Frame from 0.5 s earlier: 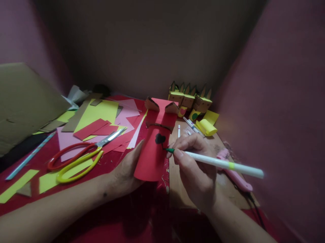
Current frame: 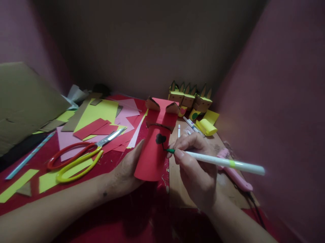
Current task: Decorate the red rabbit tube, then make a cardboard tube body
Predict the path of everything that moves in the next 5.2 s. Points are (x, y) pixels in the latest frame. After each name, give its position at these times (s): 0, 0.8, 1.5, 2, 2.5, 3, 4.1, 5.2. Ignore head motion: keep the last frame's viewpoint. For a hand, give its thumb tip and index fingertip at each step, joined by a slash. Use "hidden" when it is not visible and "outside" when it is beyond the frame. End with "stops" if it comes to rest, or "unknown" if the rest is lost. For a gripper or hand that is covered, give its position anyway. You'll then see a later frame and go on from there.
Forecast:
red rabbit tube: hidden (156, 139) (156, 137) (156, 135) (157, 138) (158, 139) (153, 126) (156, 129)
white marker with green tip: (216, 161) (216, 160) (224, 157) (221, 164) (211, 169) (209, 166) (180, 163) (180, 167)
right hand: (177, 151)/(180, 155) (177, 152)/(181, 155) (193, 147)/(193, 148) (187, 152)/(187, 151) (177, 150)/(178, 148) (176, 148)/(176, 150) (167, 153)/(169, 138) (169, 158)/(170, 141)

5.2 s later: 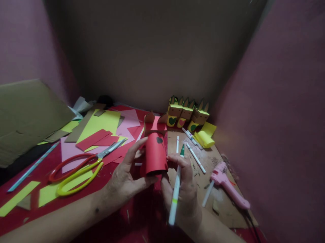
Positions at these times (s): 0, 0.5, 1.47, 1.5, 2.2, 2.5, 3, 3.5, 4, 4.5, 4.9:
red rabbit tube: (156, 145) (152, 147) (145, 147) (144, 146) (143, 149) (144, 150) stops
white marker with green tip: (177, 184) (174, 193) (176, 195) (180, 199) (185, 219) (187, 219) (188, 219) (188, 216) (185, 222) (181, 226) (194, 218)
left hand: (156, 174)/(147, 140) (147, 175)/(144, 134) (147, 155)/(152, 140) (147, 155)/(152, 139) (145, 159)/(148, 145) (145, 160)/(148, 146) (146, 159)/(149, 146) (146, 160)/(148, 145) (146, 160)/(147, 146) (146, 161)/(146, 147) (147, 161)/(148, 146)
right hand: (167, 173)/(169, 158) (166, 181)/(164, 165) (164, 186)/(162, 168) (165, 187)/(163, 169) (162, 187)/(162, 191) (159, 185)/(160, 189) (161, 183)/(162, 188) (162, 182)/(161, 185) (158, 187)/(157, 192) (154, 193)/(153, 200) (164, 184)/(165, 187)

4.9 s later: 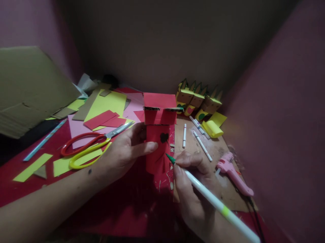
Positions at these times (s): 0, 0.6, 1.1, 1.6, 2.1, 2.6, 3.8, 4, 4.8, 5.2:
white marker with green tip: (212, 199) (209, 196) (211, 197) (211, 198) (212, 198) (198, 209) (194, 199) (199, 200) (207, 189) (208, 190)
right hand: (178, 166)/(180, 168) (175, 166)/(176, 167) (176, 171)/(176, 171) (176, 173)/(176, 174) (177, 173)/(178, 175) (167, 177)/(167, 184) (167, 169)/(166, 172) (170, 168)/(170, 173) (178, 164)/(180, 167) (179, 164)/(180, 167)

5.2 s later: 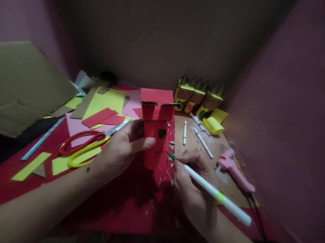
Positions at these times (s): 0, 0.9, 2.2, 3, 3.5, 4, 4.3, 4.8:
white marker with green tip: (209, 187) (200, 205) (199, 203) (210, 198) (212, 197) (210, 195) (211, 195) (209, 193)
right hand: (179, 161)/(180, 165) (168, 172)/(166, 178) (168, 169)/(168, 174) (177, 168)/(179, 171) (178, 168)/(179, 171) (178, 167)/(179, 171) (178, 169)/(180, 172) (175, 166)/(179, 169)

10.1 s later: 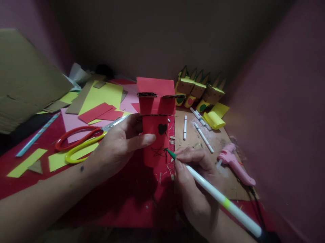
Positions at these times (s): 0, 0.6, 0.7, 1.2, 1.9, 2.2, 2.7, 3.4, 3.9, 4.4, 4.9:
right hand: (178, 161)/(180, 164) (175, 164)/(176, 167) (175, 164)/(176, 167) (175, 163)/(178, 166) (177, 161)/(178, 162) (177, 161)/(178, 163) (177, 161)/(178, 162) (178, 163)/(179, 166) (176, 163)/(178, 166) (177, 163)/(179, 165) (173, 165)/(175, 168)

